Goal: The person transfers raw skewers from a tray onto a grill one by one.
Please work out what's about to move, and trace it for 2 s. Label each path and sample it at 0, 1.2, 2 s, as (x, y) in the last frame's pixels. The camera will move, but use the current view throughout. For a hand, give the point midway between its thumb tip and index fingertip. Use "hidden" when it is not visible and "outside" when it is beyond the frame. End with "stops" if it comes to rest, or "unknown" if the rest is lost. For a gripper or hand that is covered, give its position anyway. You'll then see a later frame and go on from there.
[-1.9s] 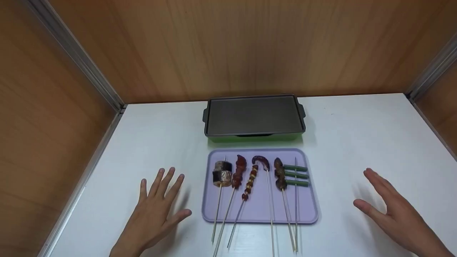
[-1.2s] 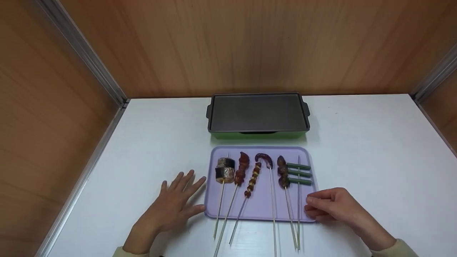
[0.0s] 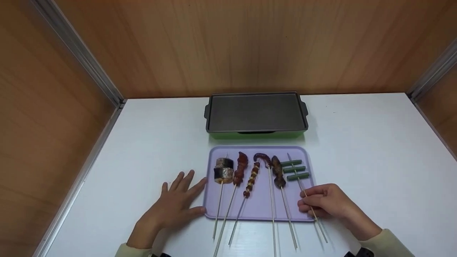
green vegetable skewer: (295, 170) (305, 121) (291, 111)
right hand: (297, 198) (305, 151) (291, 134)

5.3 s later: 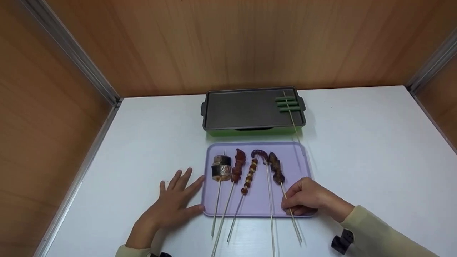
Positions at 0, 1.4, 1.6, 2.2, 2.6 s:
brown meat skewer: (276, 168) (276, 156) (278, 144) (278, 116) (272, 109)
right hand: (280, 205) (285, 189) (285, 178) (280, 146) (273, 133)

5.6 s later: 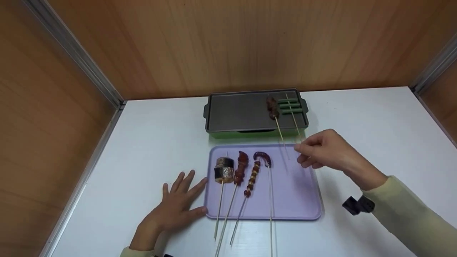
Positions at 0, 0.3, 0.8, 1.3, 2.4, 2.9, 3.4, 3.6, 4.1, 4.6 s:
curved purple tentacle skewer: (264, 156) (264, 156) (264, 156) (265, 156) (262, 152) (262, 150) (259, 149) (254, 147) (249, 127) (255, 96)
right hand: (291, 153) (285, 194) (278, 199) (268, 207) (275, 198) (277, 198) (277, 197) (275, 196) (269, 175) (266, 141)

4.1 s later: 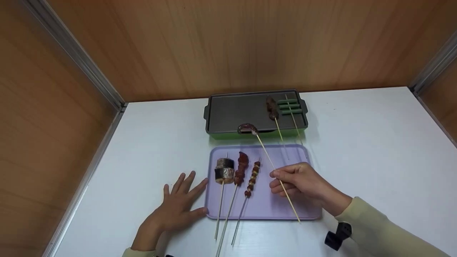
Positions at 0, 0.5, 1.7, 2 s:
curved purple tentacle skewer: (248, 128) (254, 97) (258, 101) (258, 101)
right hand: (269, 176) (265, 142) (263, 134) (263, 137)

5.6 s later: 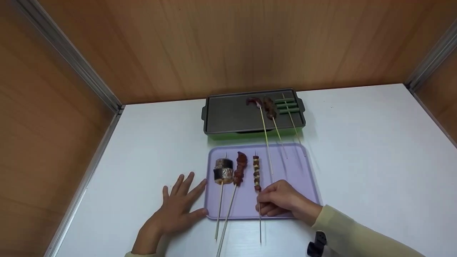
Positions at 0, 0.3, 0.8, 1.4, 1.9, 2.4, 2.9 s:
red and yellow chunk skewer: (256, 173) (264, 171) (266, 171) (254, 175) (248, 150) (249, 121) (245, 118)
right hand: (253, 201) (264, 198) (272, 202) (265, 211) (257, 187) (250, 151) (246, 141)

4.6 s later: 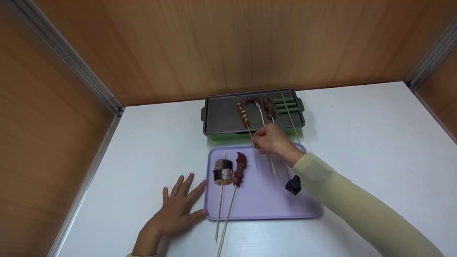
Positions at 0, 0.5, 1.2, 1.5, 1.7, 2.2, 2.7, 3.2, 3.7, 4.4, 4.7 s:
red meat skewer: (240, 170) (240, 170) (240, 170) (240, 170) (240, 170) (238, 168) (238, 163) (237, 164) (238, 162) (233, 137) (230, 127)
right hand: (250, 139) (250, 163) (233, 209) (227, 207) (223, 209) (228, 209) (238, 201) (244, 203) (244, 202) (238, 178) (234, 164)

